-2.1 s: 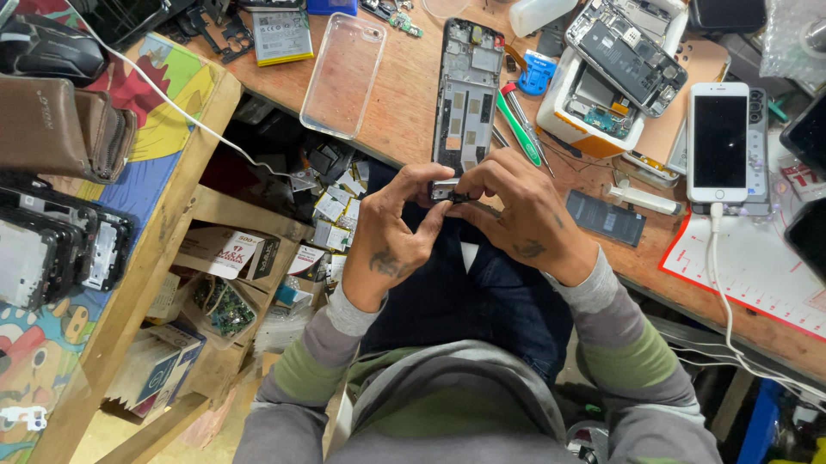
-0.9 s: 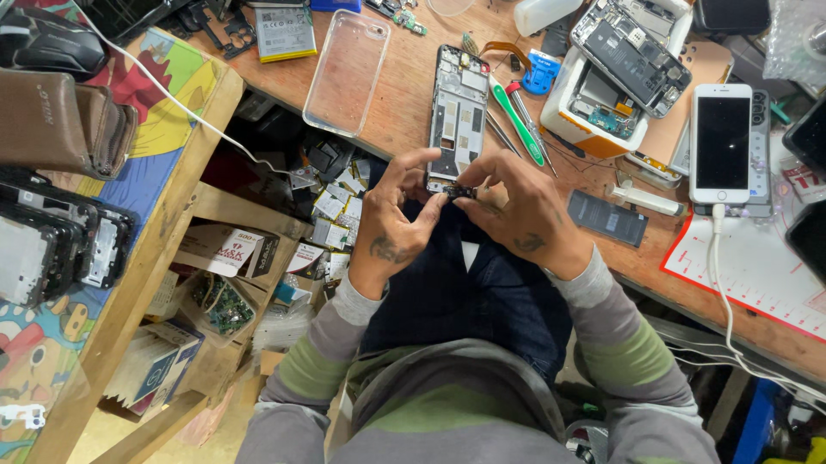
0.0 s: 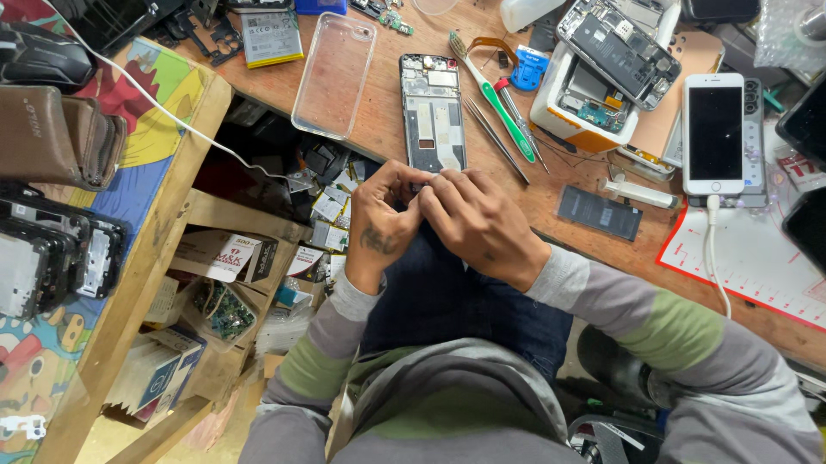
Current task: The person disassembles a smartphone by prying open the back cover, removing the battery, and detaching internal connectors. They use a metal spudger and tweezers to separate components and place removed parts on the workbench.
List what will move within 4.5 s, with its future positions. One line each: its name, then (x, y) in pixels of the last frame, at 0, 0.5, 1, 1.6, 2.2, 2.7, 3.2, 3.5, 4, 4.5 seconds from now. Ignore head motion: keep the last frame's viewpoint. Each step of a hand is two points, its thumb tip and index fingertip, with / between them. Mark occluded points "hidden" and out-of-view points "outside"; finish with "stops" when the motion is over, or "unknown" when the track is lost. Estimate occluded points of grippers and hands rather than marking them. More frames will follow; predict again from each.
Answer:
gray smartphone midframe: (434, 125) (439, 131) (440, 114) (447, 110) (445, 110) (445, 110) (447, 112) (448, 104) (461, 110) (466, 117)
left hand: (426, 189)/(429, 182) (430, 194)/(430, 181) (421, 171)/(405, 129) (437, 175)/(431, 147) (438, 177)/(433, 152) (438, 176)/(434, 153) (435, 177)/(432, 152) (430, 177)/(426, 149) (434, 185)/(434, 155) (435, 188)/(439, 154)
right hand: (436, 214)/(430, 191) (443, 213)/(436, 195) (457, 200)/(455, 167) (453, 194)/(452, 172) (454, 194)/(452, 173) (452, 196)/(451, 175) (457, 198)/(457, 169) (457, 199)/(471, 170) (445, 204)/(459, 185) (444, 212)/(454, 190)

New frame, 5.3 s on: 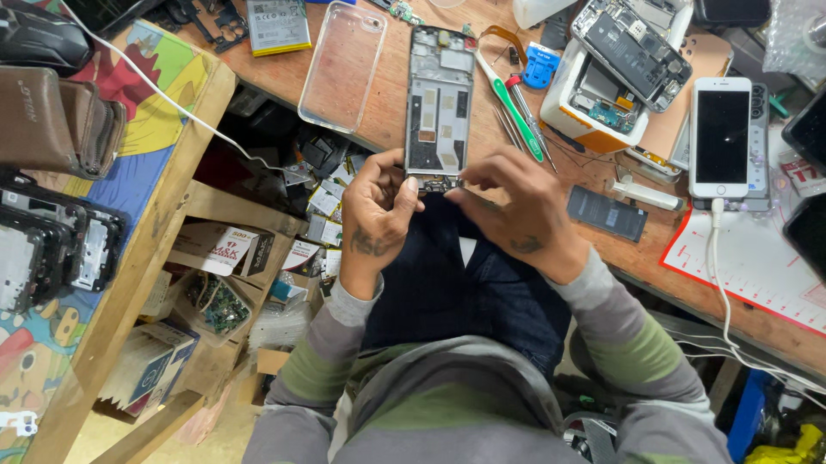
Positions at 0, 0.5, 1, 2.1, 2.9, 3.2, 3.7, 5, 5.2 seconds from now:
gray smartphone midframe: (439, 110) (421, 104) (428, 107) (437, 101) (434, 103) (434, 102) (440, 100) (453, 110) (457, 116)
small black circuit board: (440, 184) (439, 176) (439, 173) (445, 176) (441, 171) (440, 171) (449, 170) (461, 180) (463, 185)
metal tweezers: (514, 138) (514, 146) (514, 180) (503, 180) (506, 171) (505, 172) (513, 177) (501, 140) (501, 140)
left hand: (415, 177)/(414, 154) (413, 175)/(406, 157) (412, 167)/(407, 146) (424, 170)/(418, 147) (412, 164)/(410, 144) (408, 164)/(410, 143) (415, 165)/(416, 144) (432, 171)/(429, 146) (434, 173)/(432, 151)
right hand: (455, 194)/(471, 174) (520, 169)/(537, 172) (535, 192)/(529, 176) (520, 190)/(511, 181) (529, 175)/(521, 168) (527, 179)/(522, 168) (533, 184)/(528, 172) (472, 201)/(477, 161) (478, 202)/(479, 164)

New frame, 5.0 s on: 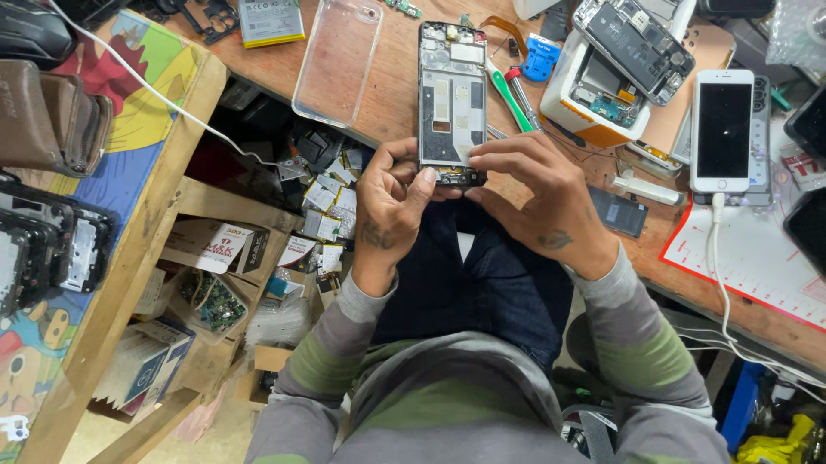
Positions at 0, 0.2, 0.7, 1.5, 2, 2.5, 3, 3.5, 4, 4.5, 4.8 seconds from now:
gray smartphone midframe: (452, 106) (456, 113) (451, 116) (441, 106) (423, 93) (415, 90) (416, 81) (428, 88) (382, 73) (426, 99) (431, 101)
small black circuit board: (460, 178) (461, 182) (452, 178) (456, 178) (466, 166) (465, 166) (485, 164) (481, 184) (480, 204) (498, 194) (502, 201)
left hand: (430, 168)/(427, 143) (432, 171)/(430, 147) (431, 171)/(428, 150) (437, 174)/(424, 165) (440, 173)/(425, 162) (435, 170)/(420, 158) (429, 166)/(415, 154) (426, 165)/(414, 153) (403, 158)/(388, 147) (431, 160)/(422, 151) (433, 159)/(411, 177)
right hand: (471, 200)/(476, 159) (477, 201)/(479, 163) (483, 192)/(475, 173) (481, 184)/(478, 174) (481, 173)/(494, 158) (485, 167)/(492, 165) (503, 162)/(508, 154) (500, 179)/(497, 170) (502, 201)/(495, 190) (510, 215)/(521, 185) (513, 207)/(519, 192)

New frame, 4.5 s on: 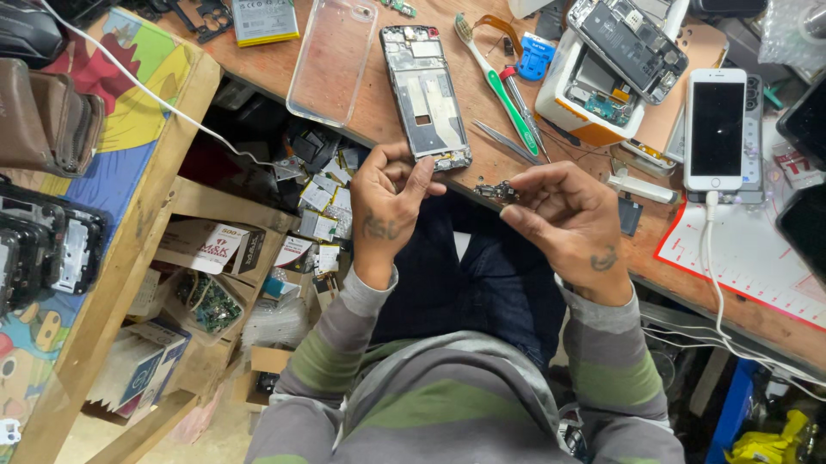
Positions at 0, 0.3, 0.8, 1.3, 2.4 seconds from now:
small black circuit board: (497, 192) (500, 199) (477, 201) (467, 187) hidden
left hand: (430, 159)/(420, 150) (432, 158)/(410, 176) (460, 197)/(457, 198) (441, 173)/(440, 179) (401, 106)/(399, 97)
right hand: (509, 213)/(520, 183) (511, 205)/(517, 191) (507, 196)/(497, 199) (504, 192)/(490, 187) (492, 186)/(502, 163)

